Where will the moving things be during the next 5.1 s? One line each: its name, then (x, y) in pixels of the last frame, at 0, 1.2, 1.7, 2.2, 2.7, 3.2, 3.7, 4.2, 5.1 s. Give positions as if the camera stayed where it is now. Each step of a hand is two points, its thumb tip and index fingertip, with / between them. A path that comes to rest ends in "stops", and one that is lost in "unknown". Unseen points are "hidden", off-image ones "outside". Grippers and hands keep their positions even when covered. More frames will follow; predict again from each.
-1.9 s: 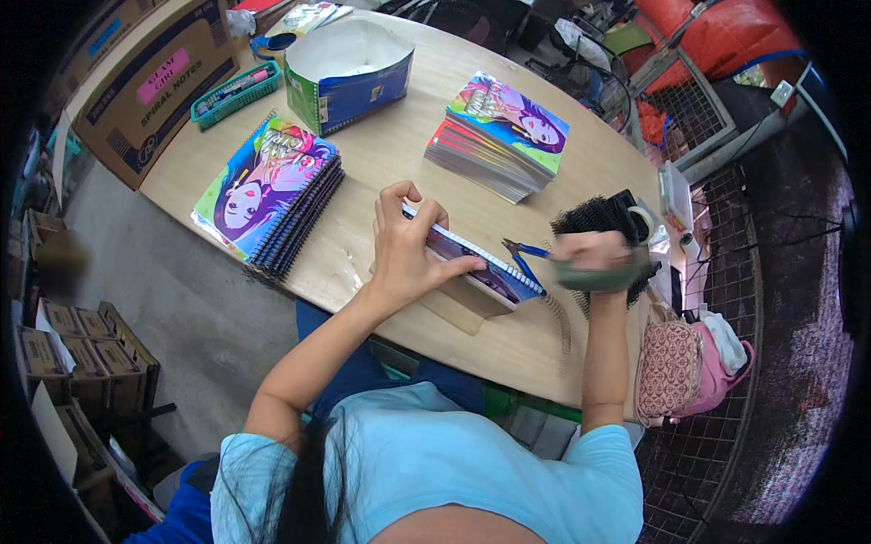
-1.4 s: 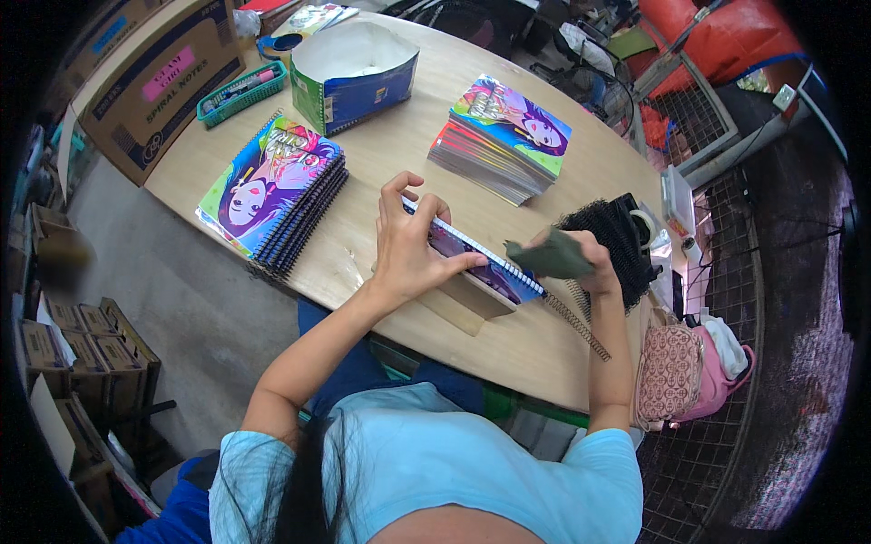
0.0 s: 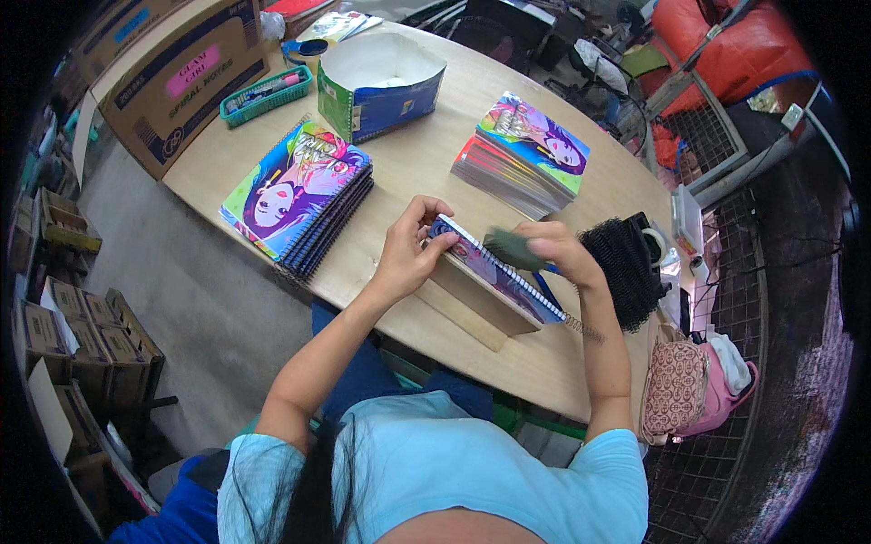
colorful Glam Girl notebook: (495, 276) (506, 275) (505, 275) (504, 273) (520, 287) (299, 181) (286, 189) stops
colorful Glam Girl notebook: (535, 139) (535, 139) (535, 139) (535, 139) (535, 139) (535, 139) (535, 139) (531, 130) (459, 203)
dark green rubber pad: (516, 249) (477, 227) stops
blue-handled pliers: (540, 283) (542, 273) (470, 227) (491, 226) (543, 255) stops
wooden binding stand: (476, 305) (476, 305) (476, 305) (476, 305) (476, 305) (476, 305) (467, 281) stops
black spiral coil: (528, 287) (513, 271) (512, 272) (512, 270) (530, 273) hidden hidden hidden hidden
black spiral coil: hidden hidden (537, 357) (537, 357) (537, 357) (542, 297) (560, 299) stops
left hand: (456, 239)/(447, 213) (459, 238)/(454, 227) (457, 235)/(450, 227) (458, 238)/(450, 230) (491, 270)/(512, 253) (255, 164)/(252, 165) (392, 130)/(377, 96) (481, 109)/(469, 100) (387, 206)/(386, 176)
right hand: (529, 246)/(506, 235) (540, 282)/(557, 264) (498, 223)/(485, 201) (492, 234)/(496, 222) (566, 277)/(570, 271) (568, 313)/(573, 308) (518, 306)/(544, 279) (548, 308)/(587, 265) (500, 236)/(515, 210)

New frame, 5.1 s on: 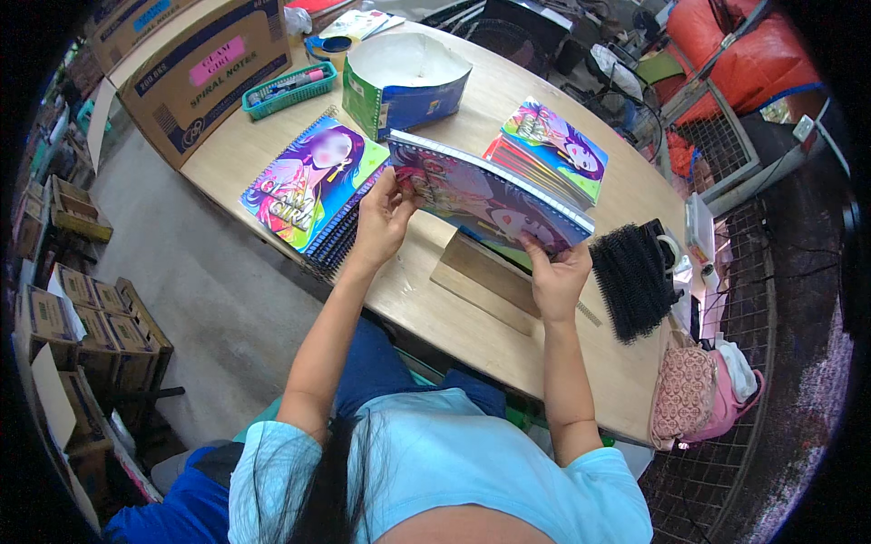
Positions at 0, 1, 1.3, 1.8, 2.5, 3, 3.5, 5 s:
colorful Glam Girl notebook: (487, 201) (532, 265) (508, 259) (509, 250) (502, 259) (499, 257) (496, 255) (492, 250)
dark green rubber pad: (501, 226) (501, 226) (501, 226) (501, 226) (501, 226) (501, 226) (501, 226) (591, 295)
black spiral coil: (582, 310) (582, 310) (582, 310) (600, 280) (609, 292) (602, 305) (588, 297) (605, 313)
left hand: (414, 201)/(414, 171) (470, 252)/(467, 217) (461, 251)/(442, 209) (562, 294)/(581, 269) (544, 307)/(558, 299) (552, 304)/(557, 297) (556, 305)/(560, 294) (545, 296)/(549, 283)
right hand: (526, 235)/(541, 210) (559, 292)/(577, 270) (583, 299)/(566, 268) (595, 271)/(595, 263) (586, 310)/(583, 296) (571, 323)/(573, 309) (564, 311)/(572, 293) (615, 309)/(574, 291)

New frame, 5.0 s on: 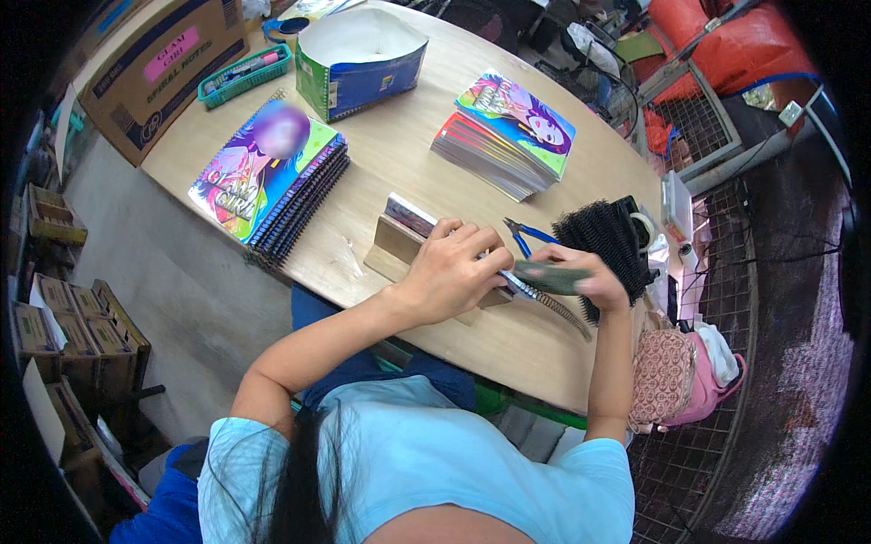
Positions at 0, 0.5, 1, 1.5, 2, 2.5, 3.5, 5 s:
colorful Glam Girl notebook: (438, 231) (436, 231) (434, 230) (470, 253) (469, 250) (464, 247) (459, 245) (467, 249)
dark green rubber pad: (551, 277) (544, 262) (535, 240) (539, 244) (486, 227) (483, 203) (432, 194) (432, 194)
black spiral coil: (555, 305) (554, 300) (551, 295) (543, 286) (525, 270) (502, 255) (470, 238) (480, 241)
left hand: (501, 279)/(503, 265) (502, 275)/(518, 242) (499, 279)/(520, 235) (462, 248)/(434, 217) (462, 248)/(439, 210) (446, 234)/(427, 181) (414, 210)/(402, 180) (424, 201)/(410, 165)
right hand: (579, 292)/(534, 272) (566, 286)/(535, 257) (547, 268)/(526, 240) (547, 258)/(514, 244) (499, 248)/(491, 208) (493, 217)/(480, 213) (479, 229)/(478, 190) (459, 203)/(457, 191)

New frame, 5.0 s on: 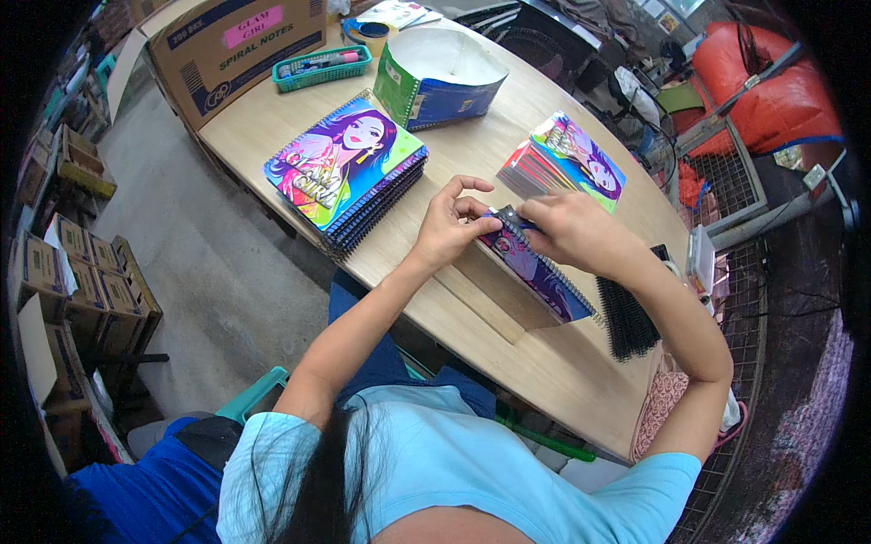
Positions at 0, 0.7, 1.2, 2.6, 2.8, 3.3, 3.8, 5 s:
colorful Glam Girl notebook: (535, 273) (534, 270) (346, 154) stops
colorful Glam Girl notebook: (581, 158) (581, 158) (581, 158) (565, 178) (492, 191) (530, 252) (514, 242) (503, 260)
wooden binding stand: (502, 296) (502, 296) (494, 280) (502, 268) (502, 268) (517, 279) (476, 263) (476, 263)
black spiral coil: (550, 268) (543, 263) (371, 182) (375, 191) stops
left hand: (500, 224)/(489, 188) (492, 210)/(484, 206) (433, 110)/(421, 108) (488, 160)/(492, 127) (419, 187)/(422, 151) (477, 244)/(463, 202) (554, 285)/(581, 250) (540, 317)/(559, 311)
right hand: (534, 232)/(532, 220) (565, 282)/(572, 266) (532, 319)/(559, 289) (603, 242)/(631, 217) (546, 231)/(553, 210) (564, 300)/(567, 281) (598, 295)/(605, 293) (578, 323)/(577, 310)

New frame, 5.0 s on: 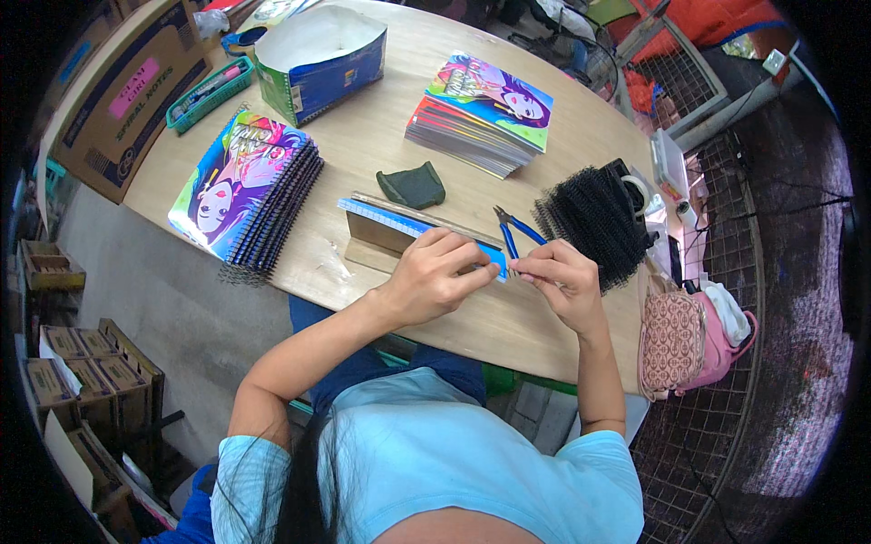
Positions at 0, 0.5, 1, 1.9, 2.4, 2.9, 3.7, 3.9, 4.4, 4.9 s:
colorful Glam Girl notebook: (412, 233) (410, 219) (412, 222) (407, 213) (403, 212) (456, 229) (472, 236) (468, 233) (465, 231) (460, 228)
dark green rubber pad: (411, 186) (411, 186) (411, 186) (526, 224) (519, 238) (479, 206) (446, 205) (442, 198) (447, 183) (465, 180)
black spiral coil: (517, 272) (533, 263) (540, 285) (536, 270) (533, 265) (531, 243) (507, 239) (499, 232) (490, 227) (476, 222)
left hand: (476, 282)/(494, 271) (499, 259)/(504, 248) (508, 280)/(518, 260) (486, 259)/(489, 231) (481, 252)/(486, 209) (456, 231)/(413, 196) (450, 228)/(417, 190) (440, 219)/(410, 182) (405, 208)/(383, 163) (403, 204)/(393, 174)
right hand: (525, 276)/(518, 263) (523, 263)/(522, 249) (522, 212)/(528, 169) (544, 247)/(512, 232) (519, 231)/(500, 215) (498, 220)/(485, 207) (485, 210)/(466, 200) (472, 198)/(457, 188) (455, 178)/(447, 177) (482, 169)/(466, 180)

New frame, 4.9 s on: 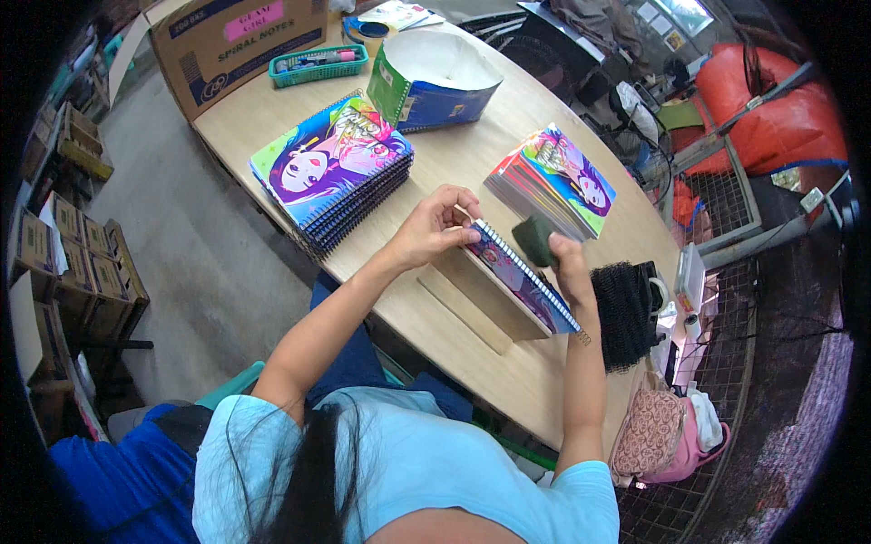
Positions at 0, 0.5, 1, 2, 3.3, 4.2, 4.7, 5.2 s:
colorful Glam Girl notebook: (520, 279) (519, 279) (519, 282) (525, 284) (336, 152) (327, 153) stops
colorful Glam Girl notebook: (569, 174) (569, 174) (569, 174) (569, 174) (569, 174) (556, 162) (570, 173) (494, 192)
dark green rubber pad: (536, 241) (513, 239) (511, 235) (511, 235) (511, 235) (511, 235) (511, 235) hidden
blue-handled pliers: hidden hidden (589, 267) (572, 235) (539, 336) stops
wooden binding stand: (487, 305) (487, 305) (487, 305) (487, 305) (484, 293) (498, 277) stops
black spiral coil: (533, 279) (531, 278) (529, 281) (533, 277) (297, 128) hidden hidden hidden
left hand: (478, 241)/(479, 212) (480, 241)/(474, 226) (487, 241)/(494, 223) (494, 245)/(494, 188) (292, 125)/(294, 119) (523, 138)/(516, 120) (503, 157)/(498, 133) (432, 183)/(436, 149)
right hand: (548, 236)/(528, 240) (521, 254)/(525, 238) (574, 271)/(588, 252) (570, 244)/(565, 238) (547, 315)/(553, 300) (531, 297)/(560, 277) (605, 214)/(624, 200) (533, 225)/(549, 202)

